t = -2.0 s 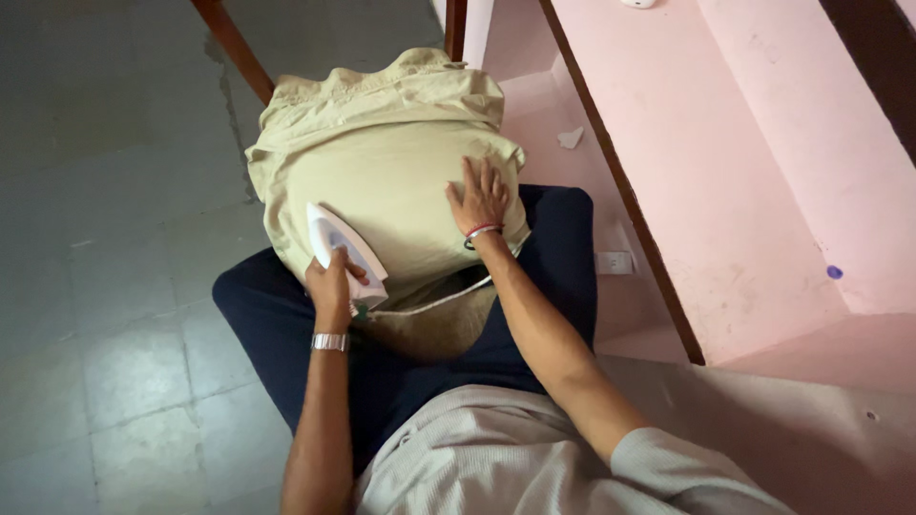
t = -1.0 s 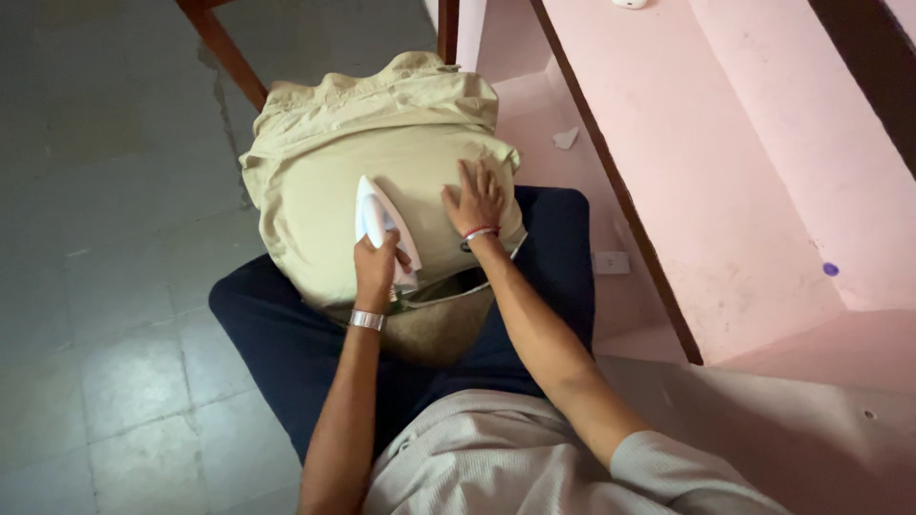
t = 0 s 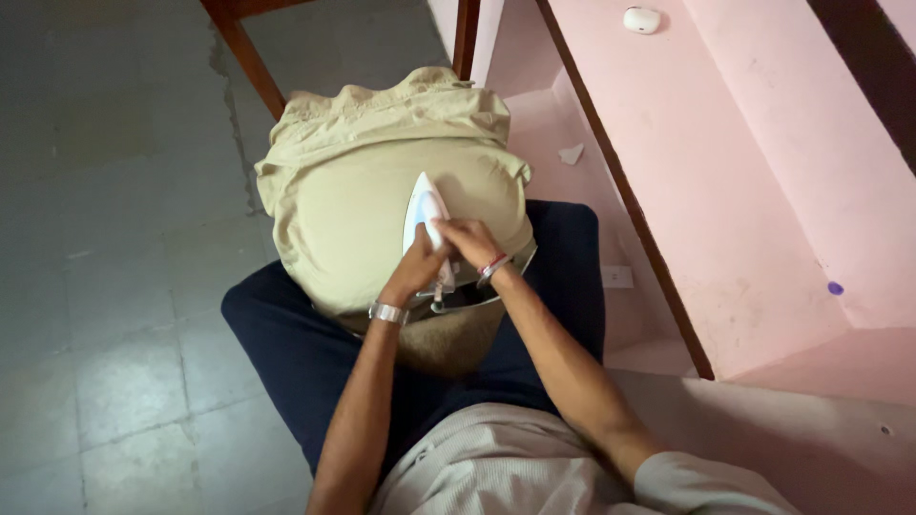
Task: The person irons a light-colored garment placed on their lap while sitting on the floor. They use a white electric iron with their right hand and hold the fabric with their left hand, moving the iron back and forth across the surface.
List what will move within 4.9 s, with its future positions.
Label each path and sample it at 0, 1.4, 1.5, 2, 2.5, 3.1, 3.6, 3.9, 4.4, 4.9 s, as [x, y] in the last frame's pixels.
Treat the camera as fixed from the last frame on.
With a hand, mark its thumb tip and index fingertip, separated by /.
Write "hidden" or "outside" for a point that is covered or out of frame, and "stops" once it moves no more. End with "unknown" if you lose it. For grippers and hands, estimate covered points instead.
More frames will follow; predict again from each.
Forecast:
white and blue electric iron: [428, 229] [529, 168] [532, 172] [560, 224] [535, 195] [456, 196] [512, 184] [500, 219] [501, 168] [478, 213]
left hand: [452, 242]/[439, 228] [332, 259]/[323, 264] [331, 262]/[322, 270] [343, 321]/[338, 326] [379, 261]/[360, 250] [393, 246]/[357, 215] [394, 245]/[359, 214] [396, 245]/[359, 212] [395, 244]/[361, 213] [403, 237]/[373, 206]
right hand: [434, 226]/[436, 238] [500, 202]/[513, 193] [506, 203]/[516, 194] [540, 259]/[549, 252] [501, 213]/[520, 204] [446, 175]/[467, 172] [507, 156]/[520, 169] [491, 201]/[504, 200] [494, 142]/[511, 147] [461, 206]/[494, 198]

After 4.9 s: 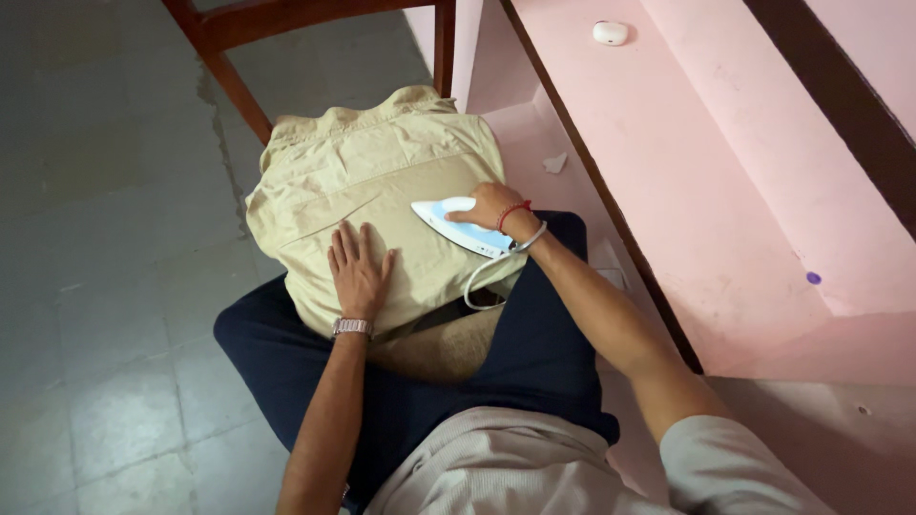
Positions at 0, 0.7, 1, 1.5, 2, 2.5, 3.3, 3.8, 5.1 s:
white and blue electric iron: [465, 226] [480, 190] [465, 241] [481, 177] [504, 211] [458, 216] [428, 231] [440, 221] [400, 208]
left hand: [393, 253]/[363, 224] [392, 251]/[363, 224] [393, 252]/[364, 225] [391, 252]/[363, 224] [391, 251]/[363, 224] [392, 252]/[364, 225] [384, 249]/[370, 228] [464, 229]/[425, 197] [401, 192]/[394, 168]
right hand: [448, 220]/[480, 210] [465, 174]/[488, 169] [459, 245]/[466, 223] [469, 153]/[497, 154] [495, 187]/[516, 191] [443, 215]/[466, 198] [410, 214]/[426, 195] [454, 193]/[457, 200] [446, 212]/[460, 187]

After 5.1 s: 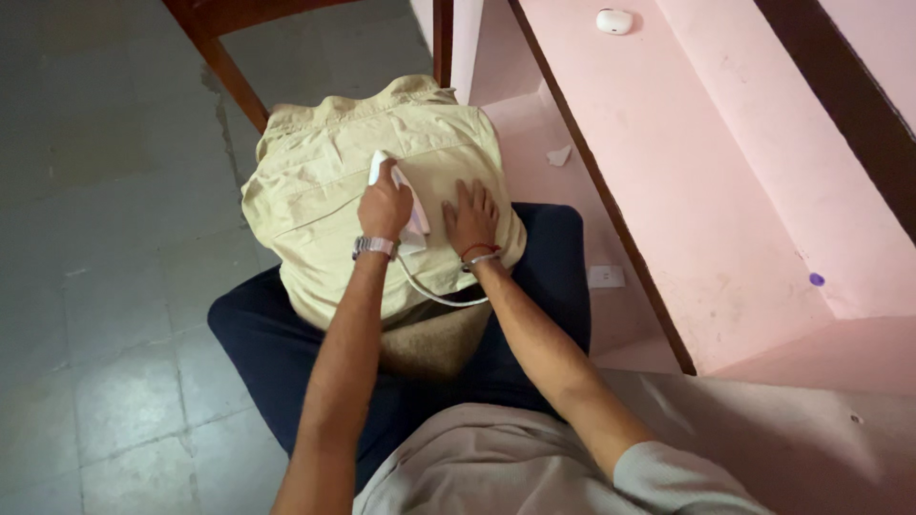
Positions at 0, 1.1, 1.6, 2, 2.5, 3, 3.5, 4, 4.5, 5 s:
white and blue electric iron: [398, 200] [381, 216] [368, 217] [369, 229] [365, 226] [363, 239] [355, 220] [352, 242] [334, 232] [334, 260]
left hand: [399, 184]/[392, 160] [383, 207]/[370, 181] [365, 205]/[355, 177] [372, 221]/[356, 192] [363, 213]/[349, 186] [369, 232]/[347, 200] [353, 207]/[338, 177] [343, 236]/[330, 203] [321, 221]/[307, 192] [329, 262]/[310, 228]

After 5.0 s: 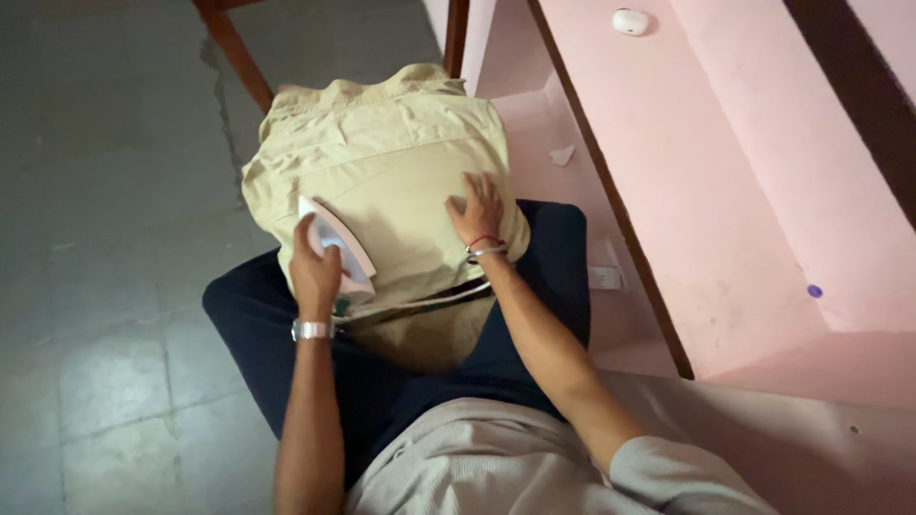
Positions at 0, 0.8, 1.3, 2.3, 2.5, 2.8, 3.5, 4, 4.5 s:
white and blue electric iron: [335, 248] [313, 243] [342, 219] [356, 198] [322, 206] [299, 220] [294, 227] [333, 252] [351, 201]
left hand: [329, 250]/[312, 214] [300, 234]/[281, 206] [372, 216]/[372, 184] [346, 189]/[348, 159] [305, 196]/[301, 164] [279, 208]/[272, 177] [279, 203]/[264, 178] [324, 239]/[318, 215] [344, 179]/[339, 156]

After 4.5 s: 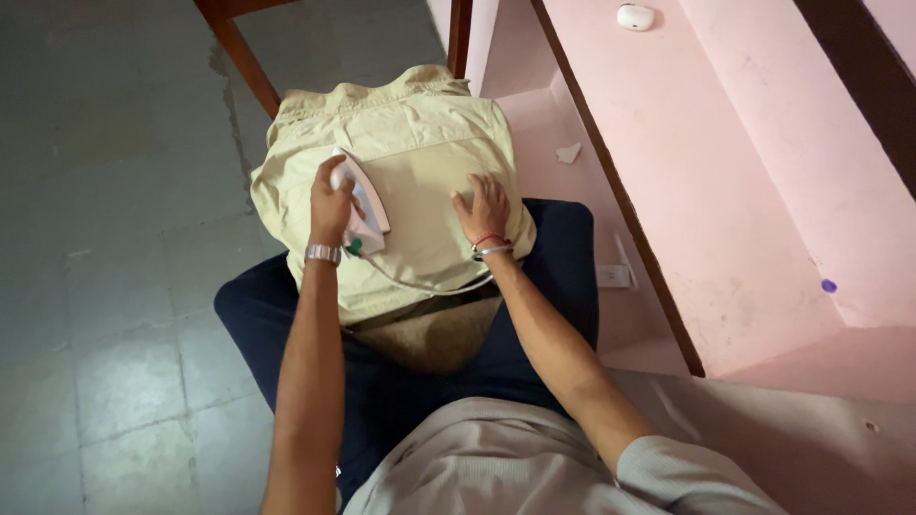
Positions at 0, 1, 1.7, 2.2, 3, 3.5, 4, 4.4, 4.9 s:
white and blue electric iron: [358, 200] [413, 200] [326, 223] [318, 255] [334, 230] [368, 223] [387, 226] [391, 232] [369, 227]
left hand: [350, 178]/[344, 155] [415, 183]/[413, 163] [305, 198]/[295, 177] [297, 238]/[289, 219] [320, 212]/[314, 191] [362, 205]/[358, 183] [390, 217]/[384, 191] [394, 219]/[389, 194] [364, 211]/[356, 187]

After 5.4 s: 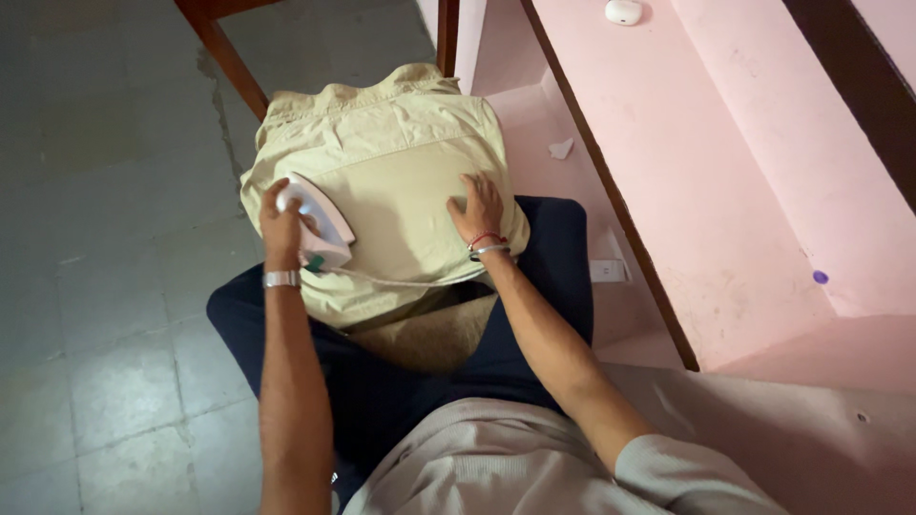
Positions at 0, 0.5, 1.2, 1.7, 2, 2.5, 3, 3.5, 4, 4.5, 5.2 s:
white and blue electric iron: [316, 222] [323, 266] [374, 214] [440, 209] [438, 201] [436, 205] [434, 205] [399, 204] [470, 174] [492, 190] [475, 190]
left hand: [299, 194]/[289, 172] [305, 248]/[295, 229] [377, 197]/[368, 174] [457, 194]/[452, 175] [454, 177]/[432, 153] [355, 229]/[340, 207] [353, 221]/[325, 200] stops
right hand: [450, 200]/[463, 175] [450, 198]/[463, 175] [449, 199]/[464, 173] [458, 193]/[462, 173] [460, 195]/[462, 180] [461, 192]/[459, 182] [435, 193]/[450, 176] [393, 194]/[407, 169] [469, 152]/[483, 139] [493, 168]/[507, 160] [473, 171]/[487, 160]

